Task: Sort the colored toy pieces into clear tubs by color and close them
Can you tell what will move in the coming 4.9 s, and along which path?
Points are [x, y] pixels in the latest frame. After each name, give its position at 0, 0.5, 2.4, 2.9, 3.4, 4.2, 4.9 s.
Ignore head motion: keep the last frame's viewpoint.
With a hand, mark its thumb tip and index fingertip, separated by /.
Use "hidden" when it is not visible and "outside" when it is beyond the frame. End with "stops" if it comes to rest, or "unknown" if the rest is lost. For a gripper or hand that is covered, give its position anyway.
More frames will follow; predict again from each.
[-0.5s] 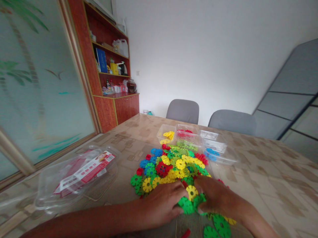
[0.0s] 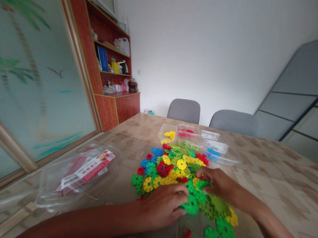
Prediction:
green snowflake discs: [191, 207] [192, 207] hidden [206, 140] stops
green snowflake discs: [137, 180] [137, 180] [137, 180] [137, 180] [137, 180] [137, 180] [145, 183]
left hand: [184, 216]/[187, 212] [188, 218]/[195, 197] [175, 179]/[181, 178] [148, 165]/[156, 154] [143, 182]/[154, 170] [155, 188]/[161, 176] [144, 185]/[148, 175]
right hand: [206, 189]/[200, 182] [210, 189]/[203, 189] unknown

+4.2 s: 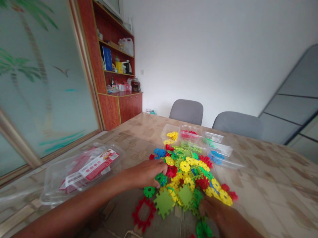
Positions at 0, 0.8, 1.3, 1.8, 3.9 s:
green snowflake discs: [149, 191] [149, 185] [149, 185] [147, 192] [165, 179]
left hand: [158, 190]/[164, 177] [147, 186]/[151, 175] [144, 185]/[151, 176] [145, 198]/[152, 187] [165, 183]/[169, 178]

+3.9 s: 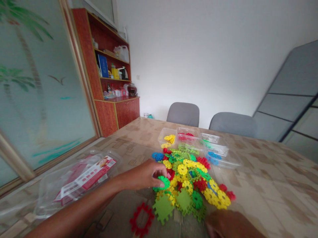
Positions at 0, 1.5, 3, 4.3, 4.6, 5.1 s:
green snowflake discs: [163, 183] [196, 176] hidden hidden hidden hidden
green snowflake discs: hidden hidden hidden [161, 196] [155, 193] [160, 199]
left hand: [163, 187]/[167, 181] [181, 193]/[179, 184] [162, 172]/[165, 166] [167, 191]/[168, 195] [157, 189]/[159, 193] [161, 197]/[164, 203]
right hand: [219, 234]/outside [195, 179]/[195, 176] outside/[202, 207] [186, 199]/[177, 189] [181, 208]/[176, 206] [189, 194]/[187, 196]

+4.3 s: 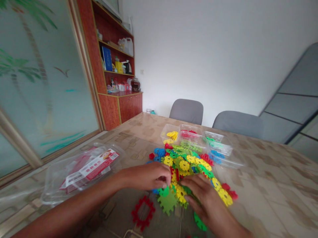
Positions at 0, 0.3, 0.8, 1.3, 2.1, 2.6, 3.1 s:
green snowflake discs: [163, 191] [157, 188] [162, 194] [164, 191] [161, 189] [174, 202] [172, 195]
green snowflake discs: hidden hidden hidden hidden [200, 192] [202, 221] outside
left hand: [169, 187]/[170, 191] [159, 184]/[161, 189] [163, 193]/[166, 198] [161, 193]/[164, 193] [157, 196]/[164, 190] [171, 208]/[182, 204] [169, 199]/[176, 196]
right hand: [187, 196]/[179, 186] [182, 204]/[177, 202] [191, 191]/[189, 193] [191, 199]/[191, 196] [198, 198]/[195, 191] [211, 237]/[196, 214] outside

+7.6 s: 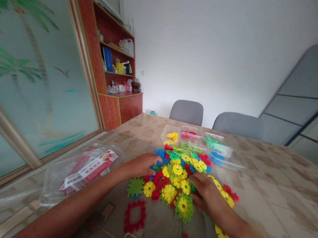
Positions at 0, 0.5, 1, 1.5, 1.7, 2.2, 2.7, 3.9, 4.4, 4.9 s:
green snowflake disc: hidden hidden hidden [166, 168] [169, 175] [171, 177] [171, 179] [181, 185] [200, 171] [211, 138]
green snowflake discs: hidden hidden [200, 178] [198, 182] [196, 185] [196, 184] [193, 192] [188, 189] [202, 170] [216, 143]
left hand: [154, 174]/[161, 165] [153, 174]/[153, 167] [158, 171]/[163, 166] [165, 165]/[168, 162] [169, 172]/[171, 170] [170, 175]/[172, 174] [171, 177]/[172, 175] [178, 188]/[177, 185] [175, 180]/[177, 180] [171, 172]/[172, 174]
right hand: [193, 193]/[186, 183] [191, 186]/[193, 190] [209, 170]/[205, 170] [200, 181]/[196, 177] [199, 183]/[196, 181] [198, 181]/[194, 180] [195, 188]/[194, 189] [189, 191]/[194, 190] [201, 171]/[205, 169] [224, 128]/[223, 129]

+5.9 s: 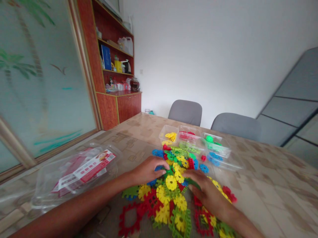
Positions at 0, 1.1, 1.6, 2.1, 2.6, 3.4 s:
pile of colored toy pieces: [175, 190] [174, 190] [173, 195] [176, 197] [178, 193] [174, 191]
red square frame piece: [130, 219] [130, 219] [130, 219] [129, 229] [135, 219] [143, 207]
left hand: [165, 171]/[169, 171] [169, 173]/[174, 165] [154, 180]/[158, 166] outside/[151, 192] [165, 221]/[176, 186] [163, 177]/[165, 180]
right hand: [191, 185]/[181, 177] [193, 167]/[189, 165] [189, 174]/[184, 167] outside/[223, 203] [188, 201]/[182, 180] [183, 205]/[176, 191]

